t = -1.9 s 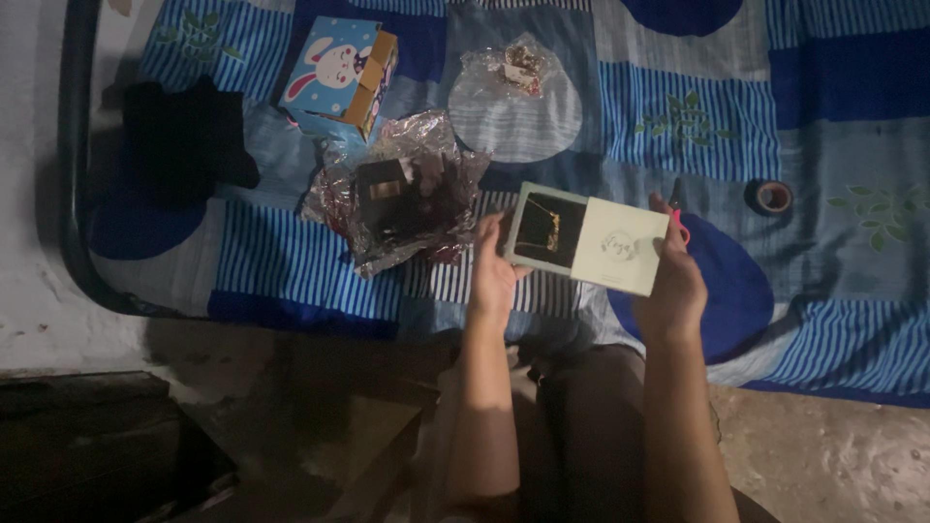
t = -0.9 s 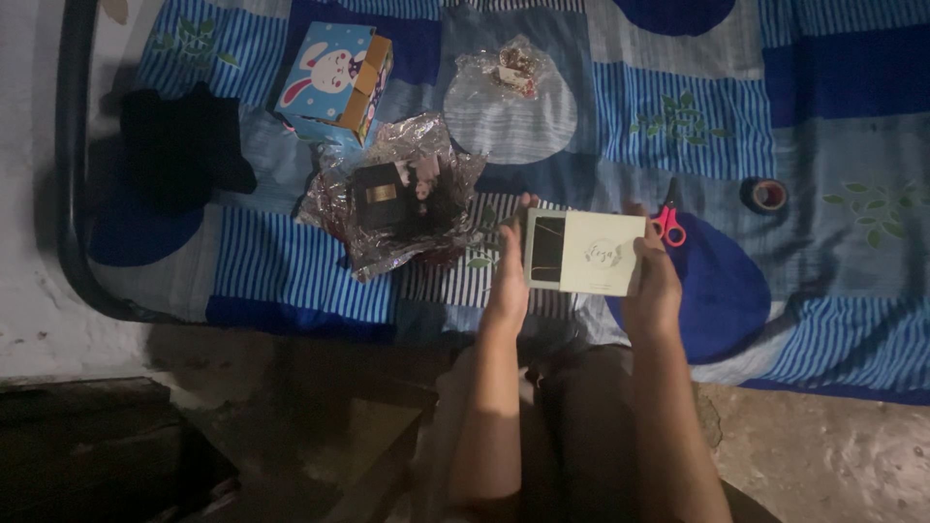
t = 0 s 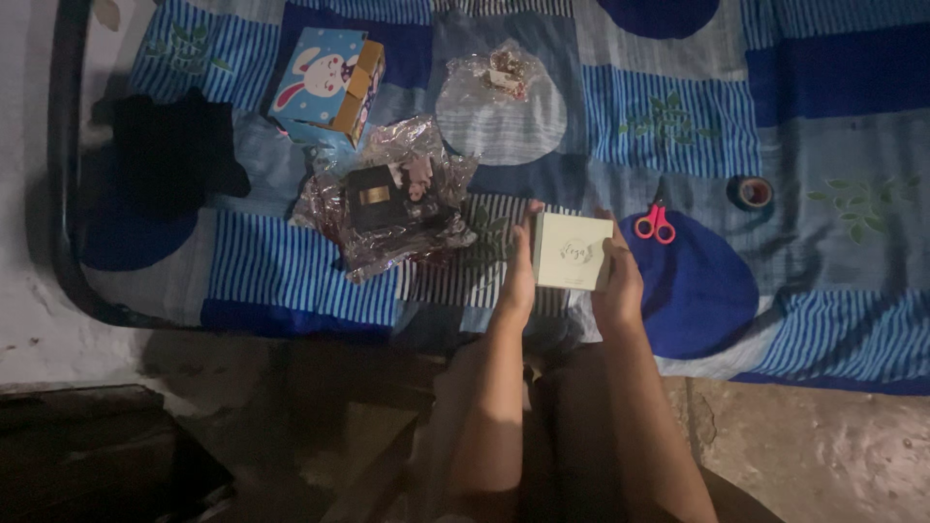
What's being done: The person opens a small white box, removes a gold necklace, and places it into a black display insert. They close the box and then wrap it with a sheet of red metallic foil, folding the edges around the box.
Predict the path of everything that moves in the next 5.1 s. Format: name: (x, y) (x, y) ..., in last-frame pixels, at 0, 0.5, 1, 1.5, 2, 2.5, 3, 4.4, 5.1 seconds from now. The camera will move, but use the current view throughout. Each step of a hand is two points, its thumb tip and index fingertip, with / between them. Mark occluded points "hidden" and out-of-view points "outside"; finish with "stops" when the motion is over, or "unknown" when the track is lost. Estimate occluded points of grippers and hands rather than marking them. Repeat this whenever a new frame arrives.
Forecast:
small white jewelry box: (573, 251) (575, 253) (571, 251) (573, 260) (577, 245) (554, 247) (565, 246) (564, 210) (571, 209)
left hand: (515, 230)/(535, 207) (532, 233)/(538, 206) (547, 237)/(542, 227) (551, 244)/(545, 237) (542, 239)/(541, 234) (539, 235)/(523, 229) (539, 232)/(533, 237) (552, 248)/(542, 216) (404, 232)/(378, 161)
right hand: (612, 246)/(600, 214) (609, 244)/(605, 214) (593, 241)/(599, 239) (616, 227)/(616, 223) (549, 291)/(554, 239) (568, 254)/(572, 245) (585, 224)/(579, 229) (574, 242)/(585, 225) (465, 255)/(453, 238)

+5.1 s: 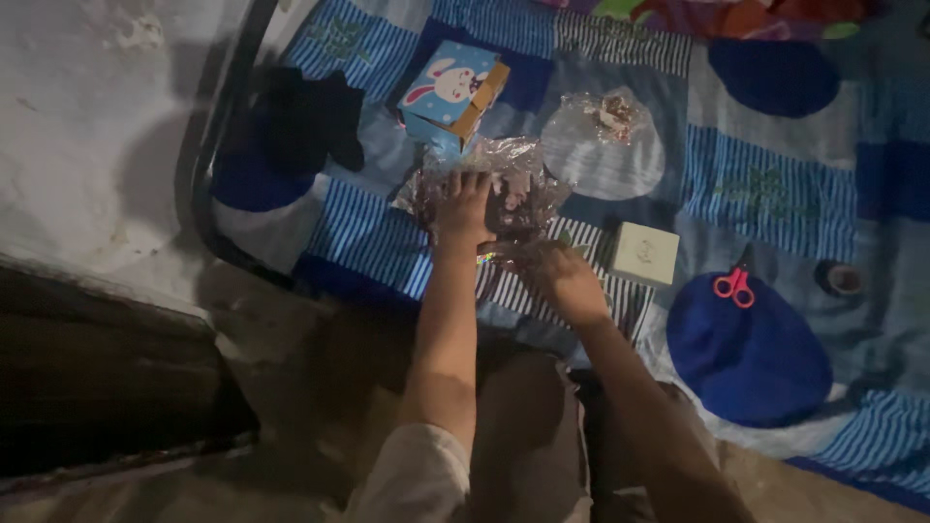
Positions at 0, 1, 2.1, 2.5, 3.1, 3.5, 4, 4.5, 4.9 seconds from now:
red and silver foil sheet: (501, 215) (529, 241) (588, 271) (600, 286) (591, 275) (586, 274) (584, 270) (584, 268) (580, 280)
black case with photo: (497, 200) (499, 195) (573, 257) (573, 265) (579, 290) (576, 286) hidden hidden hidden
left hand: (492, 239)/(488, 170) (499, 238)/(486, 174) (586, 293)/(553, 230) (538, 237)/(514, 212) (552, 278)/(558, 266) (565, 291)/(547, 269) (591, 311)/(578, 292) (585, 314)/(578, 295) (594, 305)/(603, 272)
right hand: (546, 274)/(540, 255) (597, 297)/(587, 280) (610, 316)/(614, 294) (680, 326)/(690, 316) (597, 304)/(610, 290) (570, 331)/(592, 294) (591, 335)/(616, 290) (605, 333)/(621, 294) (582, 311)/(610, 282)

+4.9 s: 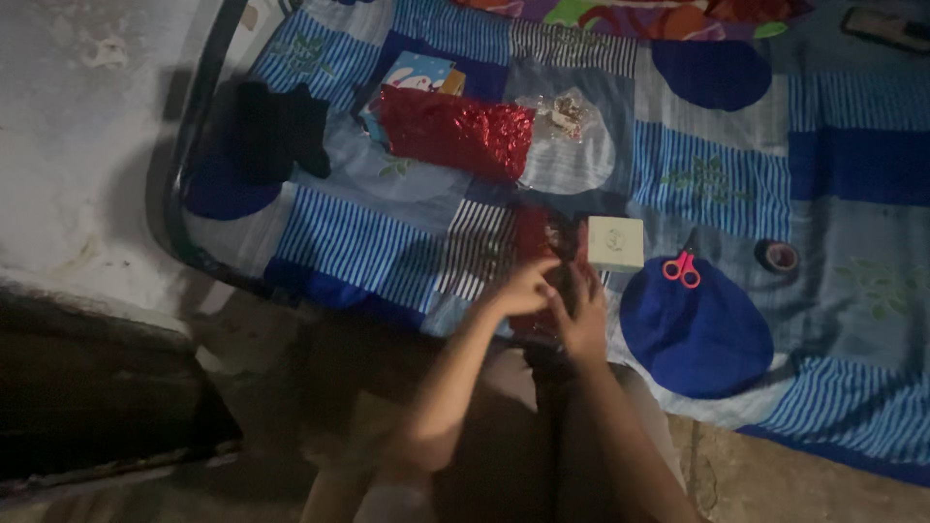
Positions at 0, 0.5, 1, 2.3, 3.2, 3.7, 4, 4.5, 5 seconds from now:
red and silver foil sheet: (546, 264) (531, 265) (525, 279) (578, 241) (617, 263) (637, 267) (627, 190) (482, 193) (492, 213)
red and silver foil sheet: (453, 134) (459, 166) (439, 193) (478, 214) (498, 219) (501, 229) (491, 223) (413, 226) (353, 158)
black case with photo: hidden (548, 257) (549, 262) (499, 214) (485, 213) (495, 220) (454, 215) (390, 213) (346, 160)
left hand: (560, 287)/(567, 256) (481, 193)/(482, 183) (481, 239)/(479, 241) (471, 266)/(460, 267) (492, 230)/(446, 210) (508, 243)/(450, 217) (468, 239)/(444, 226) (408, 227)/(376, 237) (367, 192)/(344, 189)
right hand: (549, 292)/(573, 264) (539, 315)/(547, 276) (518, 306)/(551, 266) (496, 266)/(514, 214) (553, 254)/(579, 221) (672, 284)/(687, 284) (647, 237)/(656, 233) (520, 215)/(525, 211) (531, 235)/(532, 227)

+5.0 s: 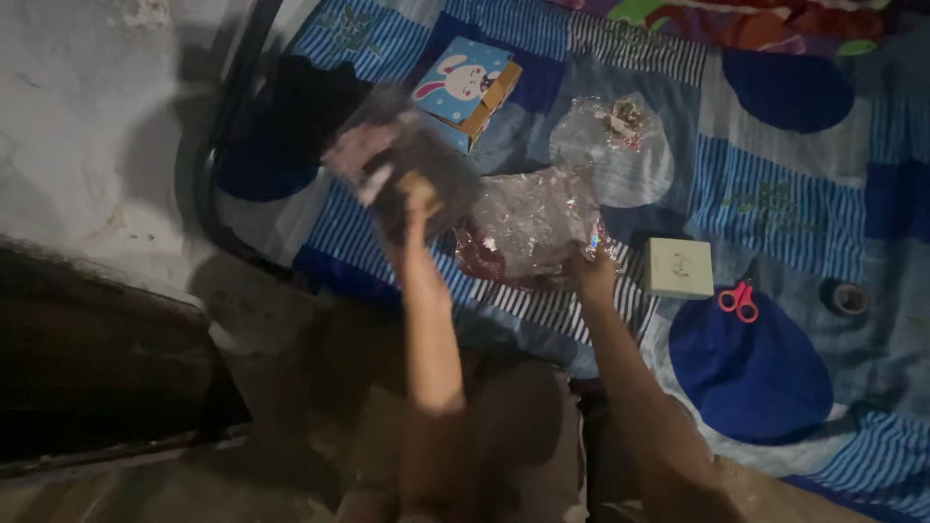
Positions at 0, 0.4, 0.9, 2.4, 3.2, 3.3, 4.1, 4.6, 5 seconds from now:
red and silver foil sheet: (535, 225) (554, 266) (566, 257) (625, 282) (564, 326) stops
red and silver foil sheet: (403, 167) (509, 226) (514, 226) (459, 219) stops
black case with photo: (395, 169) (515, 211) (503, 226) (440, 218) stops
left hand: (419, 209)/(387, 197) (521, 225)/(485, 221) (509, 243)/(462, 230) (547, 306)/(538, 293) (491, 288)/(483, 279) (485, 288)/(480, 284) (485, 295)/(486, 280) (559, 298)/(560, 272) (539, 308)/(505, 267)
right hand: (575, 253)/(577, 243) (560, 258)/(572, 243) (600, 266)/(618, 253) (614, 417)/(601, 398) (571, 323)/(597, 283) (571, 324)/(598, 284) (573, 322)/(602, 285) (578, 319)/(610, 284) (581, 317)/(609, 285)

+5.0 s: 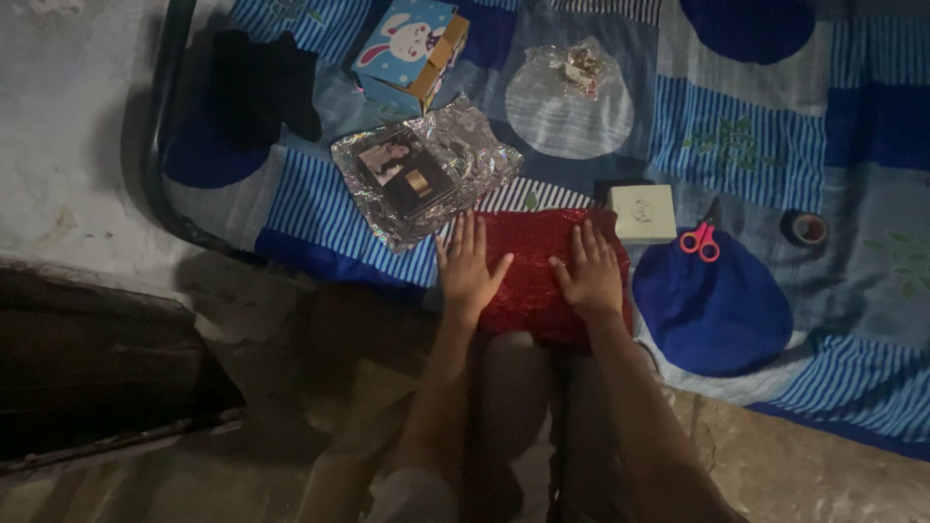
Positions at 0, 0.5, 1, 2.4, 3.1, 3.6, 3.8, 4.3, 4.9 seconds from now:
small white jewelry box: (642, 212) (642, 212) (642, 212) (642, 212) (758, 190) (753, 219) (723, 232) (680, 259) (601, 249)
red and silver foil sheet: (538, 276) (542, 275) (564, 283) (572, 266) (578, 256) (603, 246) (593, 244) (587, 256) (602, 251)
left hand: (511, 253)/(476, 216) (498, 249)/(468, 219) (491, 237)/(479, 234) (484, 261)/(482, 240) (495, 257)/(494, 238) (522, 260)/(515, 237) (522, 257)/(514, 235) (550, 236)/(541, 216) (586, 246)/(568, 212)
right hand: (553, 259)/(580, 226) (583, 250)/(610, 220) (622, 255)/(634, 247) (719, 306)/(701, 278) (726, 206)/(798, 177) (713, 232)/(801, 184) (674, 251)/(713, 240) (620, 288)/(730, 260) (603, 290)/(639, 247)

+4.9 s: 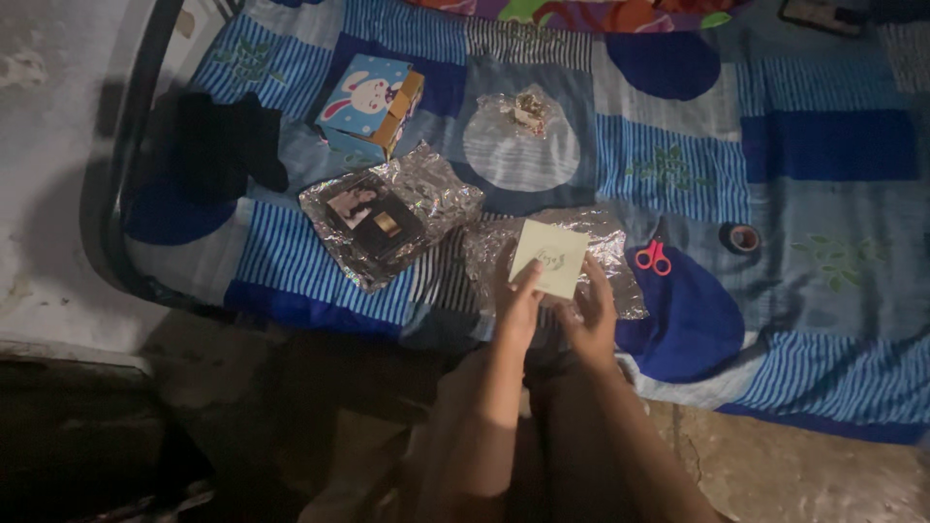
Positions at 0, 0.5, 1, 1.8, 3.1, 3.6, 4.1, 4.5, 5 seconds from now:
small white jewelry box: (548, 260) (555, 273) (571, 269) (559, 272) (558, 266) (535, 260) stops
left hand: (539, 267)/(520, 239) (545, 272)/(537, 261) (515, 262)/(518, 259) (521, 263)/(515, 256) (505, 261)/(500, 244) (529, 273)/(501, 250) (530, 273)/(514, 251) (518, 266)/(497, 255) (486, 270)/(459, 261)
right hand: (558, 305)/(584, 264) (586, 286)/(579, 278) (599, 282)/(594, 283) (594, 288)/(590, 288) (562, 294)/(579, 271) (543, 299)/(550, 272) (562, 290)/(567, 278) (557, 292)/(552, 278) (531, 298)/(532, 264)

